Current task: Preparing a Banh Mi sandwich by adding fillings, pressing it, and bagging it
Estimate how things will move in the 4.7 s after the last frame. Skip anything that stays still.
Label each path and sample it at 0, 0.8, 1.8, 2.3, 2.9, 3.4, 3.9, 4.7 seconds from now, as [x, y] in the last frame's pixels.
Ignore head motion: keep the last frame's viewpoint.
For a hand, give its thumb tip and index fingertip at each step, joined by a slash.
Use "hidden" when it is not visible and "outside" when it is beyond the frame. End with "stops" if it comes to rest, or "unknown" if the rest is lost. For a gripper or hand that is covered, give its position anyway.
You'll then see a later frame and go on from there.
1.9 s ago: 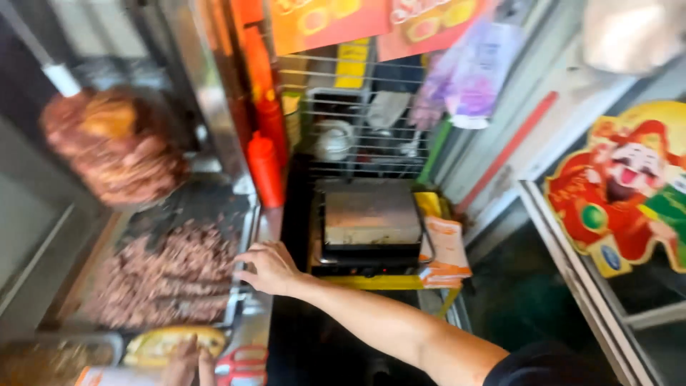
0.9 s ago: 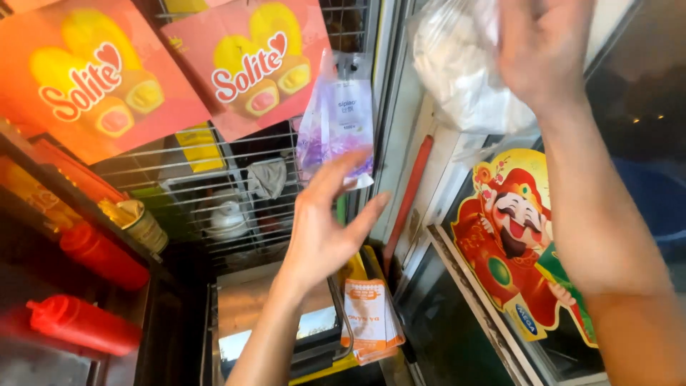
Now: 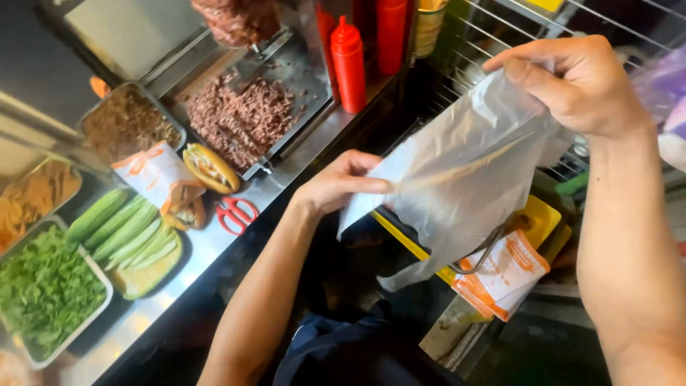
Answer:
clear plastic bag: [466, 172] [164, 228] outside outside [76, 219] [85, 152] [344, 136] [392, 137]
sandwich wrapped in orange and white paper: [159, 180] [159, 180] [159, 175] [52, 269] [79, 216] [190, 187] [342, 147] [386, 147]
left hand: [383, 184]/[388, 186] [128, 243]/[124, 245] outside outside [28, 278]/[12, 266] [8, 139]/outside [282, 99]/[250, 42] [342, 93]/[323, 47]
right hand: [501, 63]/[487, 68] [199, 202]/[201, 195] [148, 168]/[165, 169] [56, 247]/[64, 245] [95, 257]/[89, 261] [122, 180]/[121, 152] outside/[664, 172] outside

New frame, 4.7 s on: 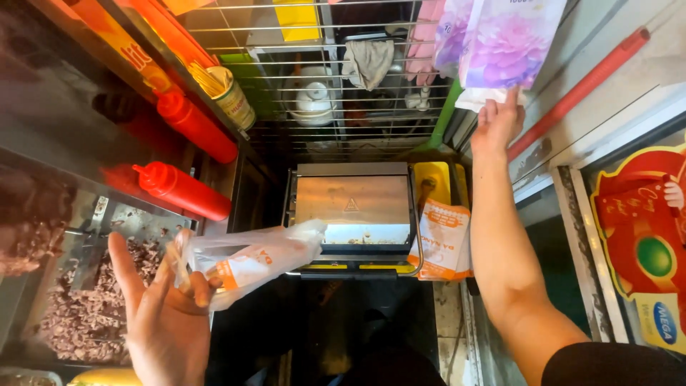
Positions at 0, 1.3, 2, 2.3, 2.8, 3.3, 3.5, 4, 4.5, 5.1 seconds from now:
clear plastic bag: [252, 259] [284, 273] [212, 309] outside outside outside outside outside outside hidden
sandwich wrapped in orange and white paper: [257, 263] [279, 276] [226, 300] outside outside outside outside outside outside hidden
white paper napkin: [482, 99] [458, 110] outside hidden hidden hidden hidden hidden hidden hidden
left hand: [163, 275]/[114, 237] [199, 288]/[170, 238] outside/[12, 367] outside outside outside outside outside outside outside
right hand: [512, 87]/[509, 99] [478, 129]/[459, 121] [177, 340]/[190, 329] outside outside outside outside outside outside outside

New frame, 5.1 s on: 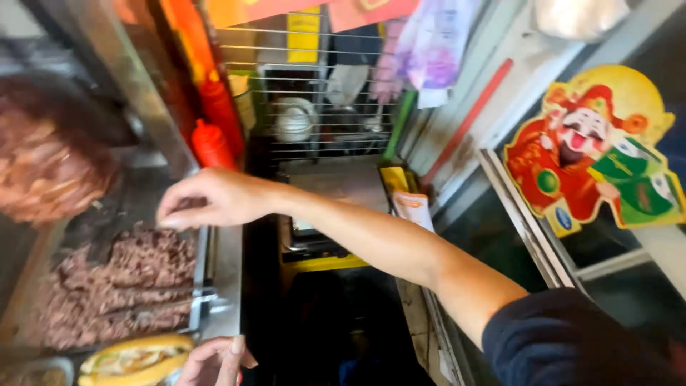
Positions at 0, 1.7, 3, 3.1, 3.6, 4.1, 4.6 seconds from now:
clear plastic bag: hidden hidden [381, 178] [374, 183] [386, 214] [357, 237] [371, 214]
white paper napkin: [432, 98] [432, 98] [432, 98] [432, 98] [432, 98] [420, 123] [380, 171]
left hand: [240, 341]/[237, 341] [488, 129]/[488, 115] [360, 149]/[363, 152] [345, 151]/[343, 162] [389, 175]/[382, 181] [376, 177]/[372, 183] [386, 158]/[376, 154]

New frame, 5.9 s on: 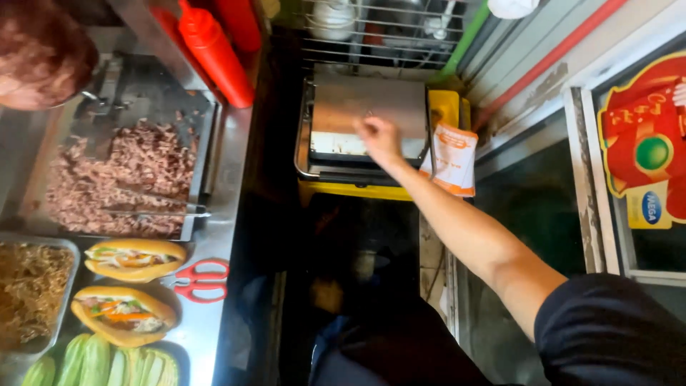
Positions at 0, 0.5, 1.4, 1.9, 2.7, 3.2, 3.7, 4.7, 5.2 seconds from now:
orange and white paper sleeve: [453, 159] [453, 160] [374, 188] [182, 308] [334, 207] [347, 191] [363, 82] [365, 86] [347, 169]
metal tongs: [155, 202] [155, 202] [155, 202] [155, 202] [336, 148] [407, 225] [387, 164] [378, 148] [435, 256]
steel sandwich press lid: [364, 118] [364, 118] [364, 118] [364, 118] [364, 118] [373, 114] [393, 78] [386, 73] [374, 104]
toasted sandwich with grill marks: hidden hidden hidden hidden hidden hidden [381, 118] [371, 121] [406, 220]
left hand: [126, 342]/[121, 334] [410, 157]/[412, 159] [357, 165]/[347, 179] [208, 301]/[208, 301] [325, 214]/[323, 205] [334, 192]/[332, 185] [347, 80]/[335, 79] [348, 87]/[345, 83] [340, 172]/[340, 165]
right hand: [352, 123]/[357, 122] [451, 190]/[459, 194] [361, 147]/[351, 143] [140, 280]/[158, 286] [346, 176]/[345, 163] [417, 239]/[411, 237] [390, 177]/[389, 177] [379, 165]/[385, 159] [450, 273]/[448, 268]

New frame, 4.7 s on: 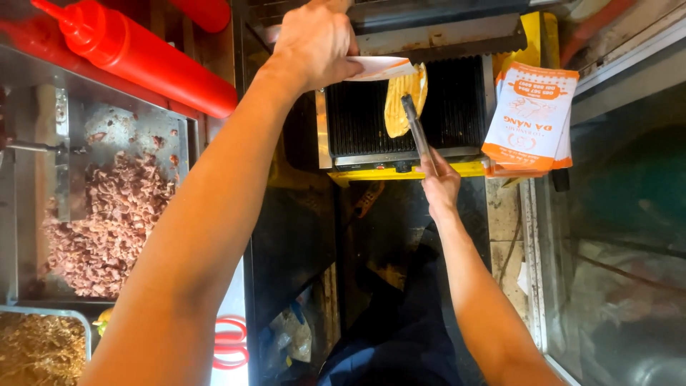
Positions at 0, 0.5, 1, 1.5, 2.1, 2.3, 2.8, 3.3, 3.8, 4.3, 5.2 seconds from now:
orange and white paper sleeve: [381, 68] [376, 187] [382, 207] outside outside outside outside outside outside outside outside
metal tongs: [419, 135] [515, 285] [499, 233] [309, 217] outside outside [136, 258] [134, 284] stops
steel sandwich press lid: [418, 24] [405, 77] [383, 95] [383, 95] [383, 95] [383, 95] hidden hidden hidden hidden hidden
toasted sandwich with grill marks: [405, 99] [469, 232] [423, 199] [217, 263] outside outside outside outside outside outside outside
left hand: [358, 69]/[353, 62] [367, 187]/[366, 174] [372, 193]/[370, 198] [3, 374]/outside outside outside outside outside outside outside outside
right hand: [423, 160]/[431, 148] [541, 315]/[536, 299] [549, 265]/[530, 242] [367, 200]/[330, 177] outside outside [168, 247]/[156, 220] outside outside outside outside

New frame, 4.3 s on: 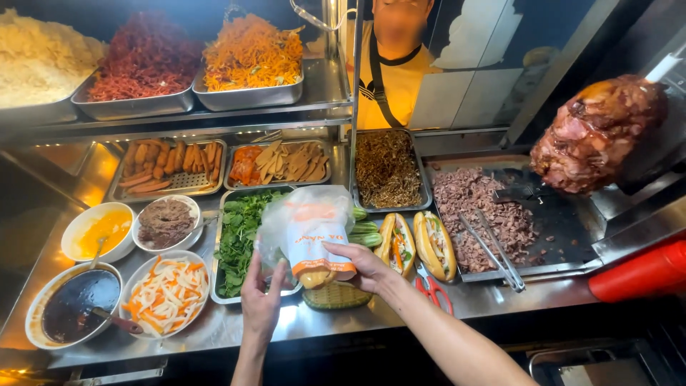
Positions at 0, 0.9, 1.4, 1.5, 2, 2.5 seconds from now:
clear plastic bag: [300, 220] [305, 228] [307, 231] [305, 230] [326, 224] [342, 233]
orange and white paper sleeve: [318, 236] [328, 241] [327, 248] [330, 245] [342, 232] [351, 231]
toasted sandwich with grill marks: [316, 263] [325, 260] [324, 270] [323, 265] [328, 249] [339, 244]
left hand: [285, 265]/[258, 235] [287, 267]/[259, 245] [283, 269]/[252, 246] [281, 269]/[251, 248] [300, 276]/[259, 250] [339, 295]/[297, 263]
right hand: [323, 248]/[313, 249] [337, 250]/[323, 247] [333, 259]/[320, 260] [335, 256]/[323, 255] [336, 248]/[336, 243] [336, 246]/[340, 244]

